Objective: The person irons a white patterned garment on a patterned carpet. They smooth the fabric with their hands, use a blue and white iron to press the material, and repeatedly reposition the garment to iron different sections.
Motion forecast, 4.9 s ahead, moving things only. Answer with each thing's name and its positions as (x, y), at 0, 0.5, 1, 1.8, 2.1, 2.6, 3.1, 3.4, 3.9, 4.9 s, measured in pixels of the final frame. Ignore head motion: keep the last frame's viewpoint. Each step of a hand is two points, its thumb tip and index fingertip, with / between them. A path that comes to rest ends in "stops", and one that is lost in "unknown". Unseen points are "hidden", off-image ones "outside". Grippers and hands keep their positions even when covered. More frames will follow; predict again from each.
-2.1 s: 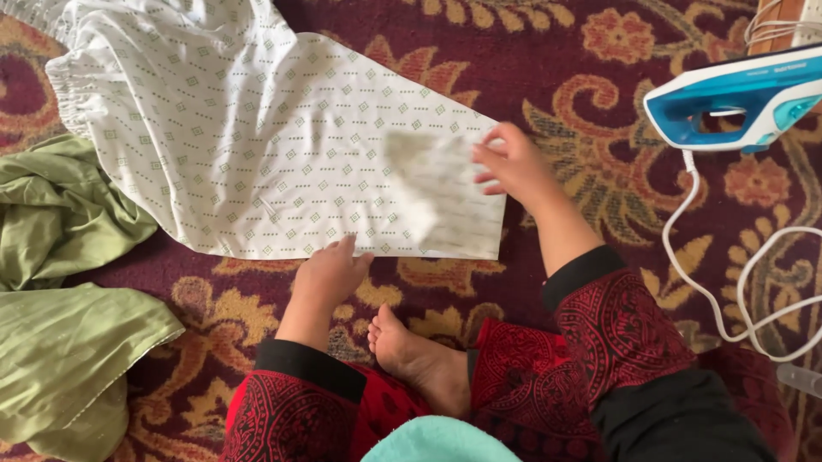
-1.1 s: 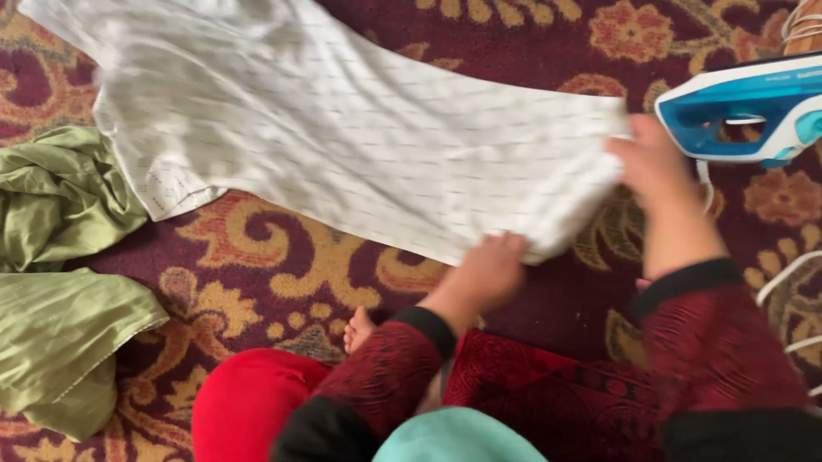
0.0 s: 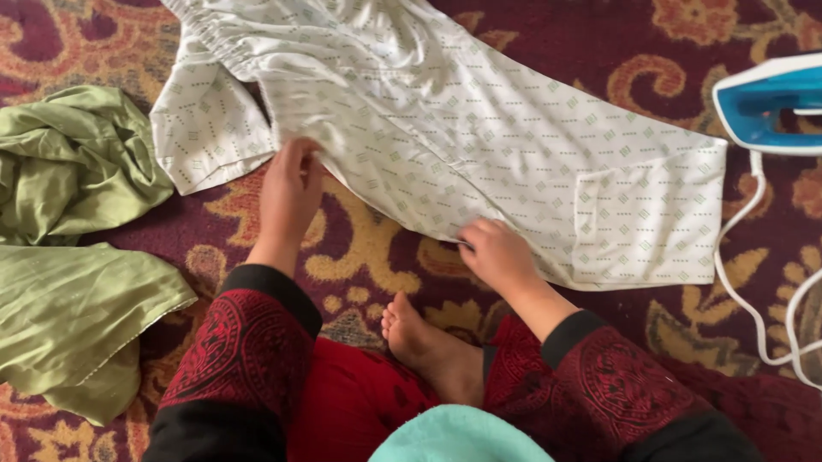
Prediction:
white patterned trousers: (424, 135) (412, 126) (422, 121) (432, 118) (428, 132) (414, 160) (417, 157) (415, 154) (415, 152) (406, 138)
left hand: (318, 166)/(318, 149) (334, 180)/(335, 157) (337, 119)/(337, 124) (338, 143)/(344, 129) (299, 172)/(296, 176) (297, 249)/(291, 242) (361, 274)/(377, 229) (357, 285)/(376, 242) (412, 252)/(424, 207) (384, 242)/(401, 199)
right hand: (458, 251)/(462, 239) (482, 230)/(478, 231) (472, 228)/(474, 238) (473, 227)/(475, 239) (461, 251)/(463, 246) (434, 285)/(436, 277) (408, 268)/(389, 240) (407, 280)/(384, 249) (395, 294)/(380, 268) (454, 27)/(455, 37)

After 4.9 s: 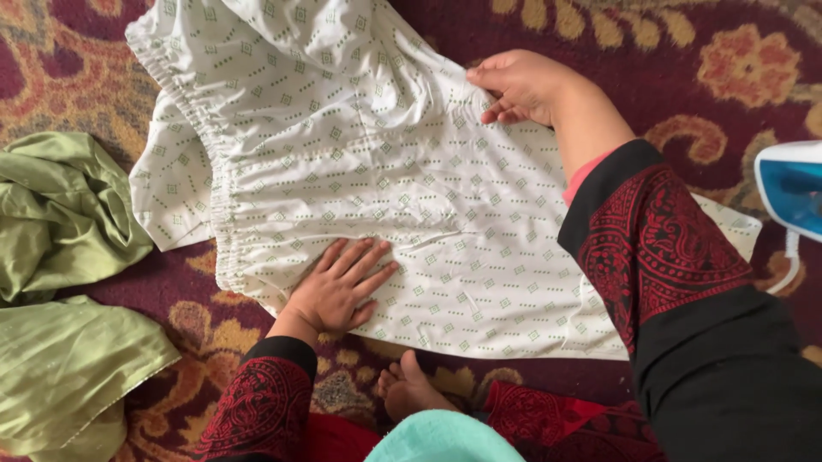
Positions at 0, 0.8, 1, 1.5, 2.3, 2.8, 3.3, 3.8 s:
white patterned trousers: (405, 199) (410, 189) (406, 189) (396, 196) (394, 196) (388, 193) (391, 198) (398, 201)
blue and white iron: (796, 190) (796, 190) (796, 190) (796, 190) (796, 190) (796, 190) (796, 190) outside
left hand: (376, 305)/(396, 263) (380, 302)/(400, 264) (381, 304)/(398, 266) (264, 173)/(217, 164) (243, 162)/(216, 166) (239, 163)/(223, 157) (229, 170)/(207, 165) (217, 194)/(217, 199)
right hand: (465, 77)/(465, 84) (478, 66)/(482, 60) (506, 66)/(518, 41) (438, 141)/(460, 90) (464, 88)/(474, 70) (479, 71)/(480, 68) (788, 276)/(804, 287) outside

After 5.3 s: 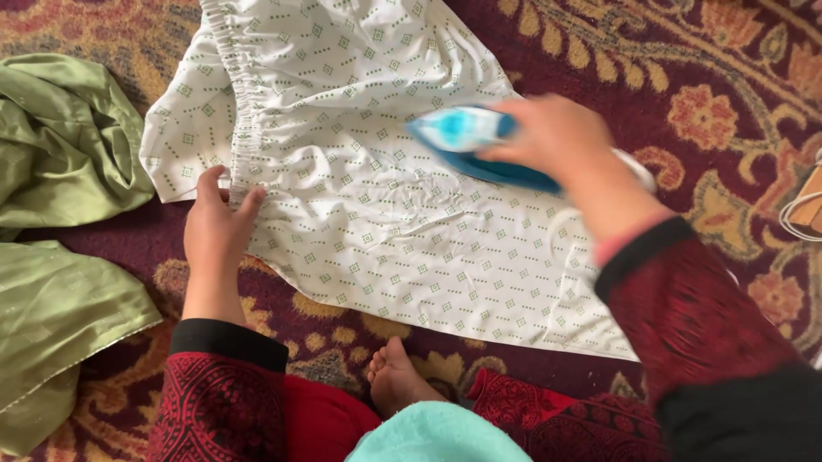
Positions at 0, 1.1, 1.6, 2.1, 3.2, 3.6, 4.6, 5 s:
white patterned trousers: (392, 173) (391, 188) (408, 199) (401, 208) (393, 184) (400, 152) (383, 139) (410, 162)
blue and white iron: (485, 148) (500, 308) (523, 411) (381, 388) (404, 306) (333, 231) (392, 208) (563, 223)
left hand: (263, 193)/(220, 172) (251, 275)/(254, 271) (275, 257)/(264, 258) (259, 266)/(246, 275) (258, 175)/(228, 185) (261, 184)/(239, 177) (263, 186)/(254, 166) (402, 241)/(382, 191)
right hand: (478, 160)/(489, 111) (515, 253)/(539, 259) (537, 355)/(548, 300) (400, 354)/(401, 303) (432, 294)/(426, 248) (334, 235)/(338, 196) (399, 211)/(403, 163) (561, 225)/(563, 182)

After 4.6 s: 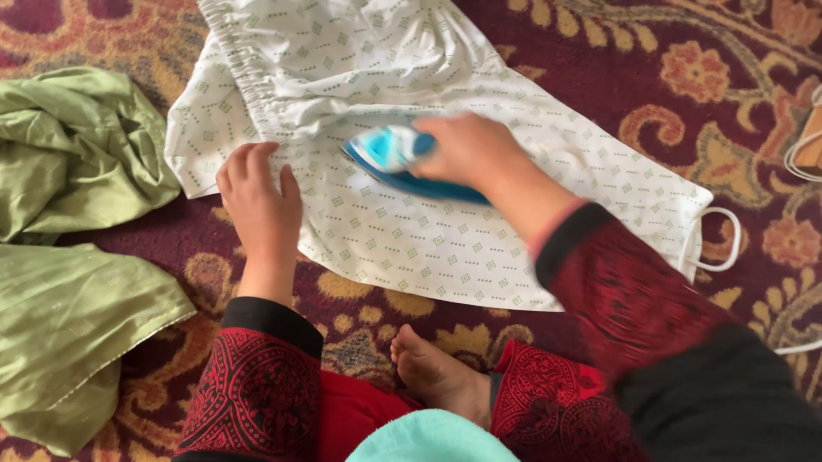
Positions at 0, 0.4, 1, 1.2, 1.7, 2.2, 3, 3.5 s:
white patterned trousers: (392, 115) (419, 139) stops
blue and white iron: (411, 162) (566, 161) (537, 75) (511, 76) (575, 116) (472, 167) (521, 193) outside
left hand: (283, 166)/(274, 148) (418, 213)/(395, 167) (417, 218)/(396, 171) (418, 217)/(395, 169) (419, 216)/(396, 168) (420, 213)/(394, 170) (418, 216)/(394, 169) (421, 219)/(406, 174)
right hand: (416, 175)/(414, 132) (572, 176)/(569, 137) (547, 84)/(548, 43) (518, 87)/(515, 50) (567, 104)/(588, 88) (471, 167)/(489, 134) (515, 196)/(538, 171) outside

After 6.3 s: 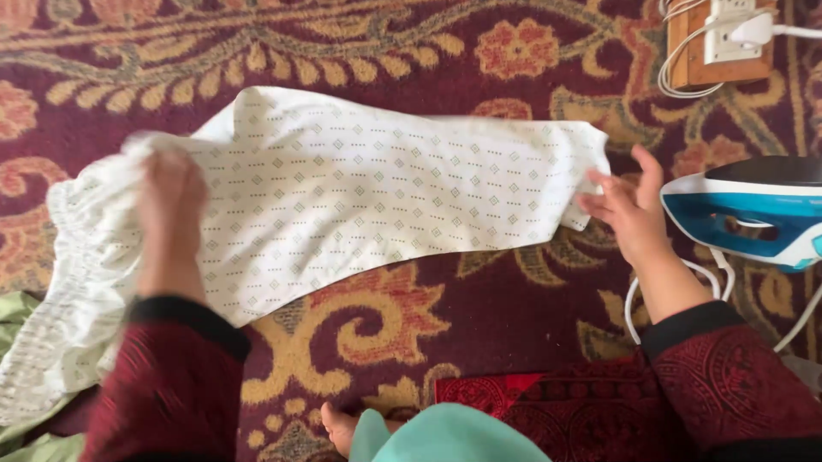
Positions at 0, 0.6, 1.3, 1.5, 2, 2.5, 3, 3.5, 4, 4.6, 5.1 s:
white patterned trousers: (302, 199) (294, 206) (295, 242) (322, 240) (335, 225) (313, 219) (319, 221) (319, 221) (322, 225) (329, 223) (346, 232)
blue and white iron: (758, 212) (758, 212) (758, 212) (758, 212) (758, 212) (758, 212) (757, 184) (564, 252) (563, 238) (557, 236) (554, 252)
left hand: (183, 194)/(169, 173) (232, 314)/(227, 304) (243, 318)/(231, 301) (307, 204)/(308, 182) (296, 133)/(282, 116) (415, 217)/(383, 185) (593, 333)/(603, 290) (518, 358)/(524, 340) (594, 308)/(602, 295) (593, 304)/(586, 303) (603, 328)/(610, 323)
right hand: (608, 186)/(632, 160) (576, 222)/(583, 207) (608, 284)/(608, 285) (610, 237)/(620, 226) (600, 216)/(612, 209) (682, 284)/(684, 283) (755, 234)/(788, 210) (563, 282)/(578, 254) (569, 266)/(569, 218) (570, 261)/(568, 216) (562, 277)/(554, 235)

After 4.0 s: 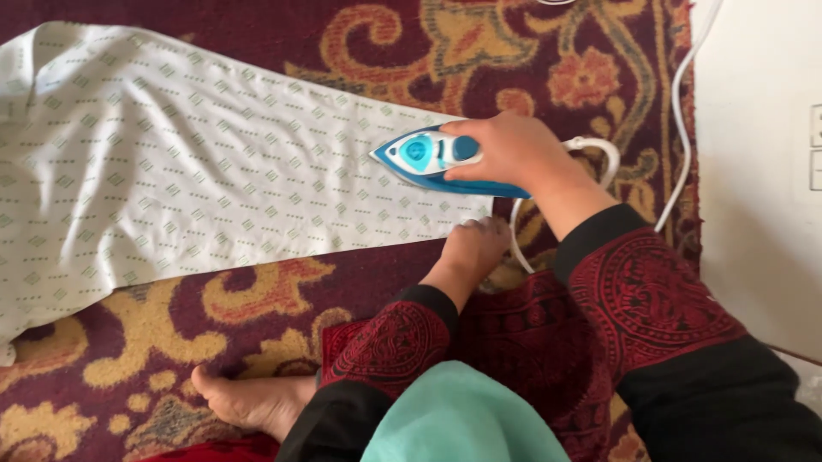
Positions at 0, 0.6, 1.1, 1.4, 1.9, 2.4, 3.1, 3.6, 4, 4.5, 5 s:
white patterned trousers: (173, 167) (180, 163) (179, 163) (179, 163) (162, 172) (135, 178) (40, 195) (26, 201) outside outside outside
blue and white iron: (447, 159) (442, 158) (439, 175) (449, 211) (466, 207) (432, 133) (334, 108) (375, 192) (136, 251) (390, 233) (157, 262)
left hand: (490, 234)/(497, 219) (492, 232)/(487, 231) (497, 250)/(504, 245) (412, 279)/(418, 271) (243, 259)/(257, 266) (214, 269)/(219, 274) (179, 271)/(187, 278) (122, 277)/(122, 287) (108, 287)/(105, 292) (112, 280)/(123, 281) (79, 305)/(76, 305)
right hand: (445, 183)/(444, 132) (447, 179)/(443, 131) (440, 196)/(432, 153) (452, 238)/(442, 196) (462, 230)/(455, 192) (423, 145)/(425, 99) (291, 115)/(304, 62) (329, 184)/(352, 160) (86, 272)/(112, 224) (345, 256)/(357, 202) (127, 300)/(119, 251)

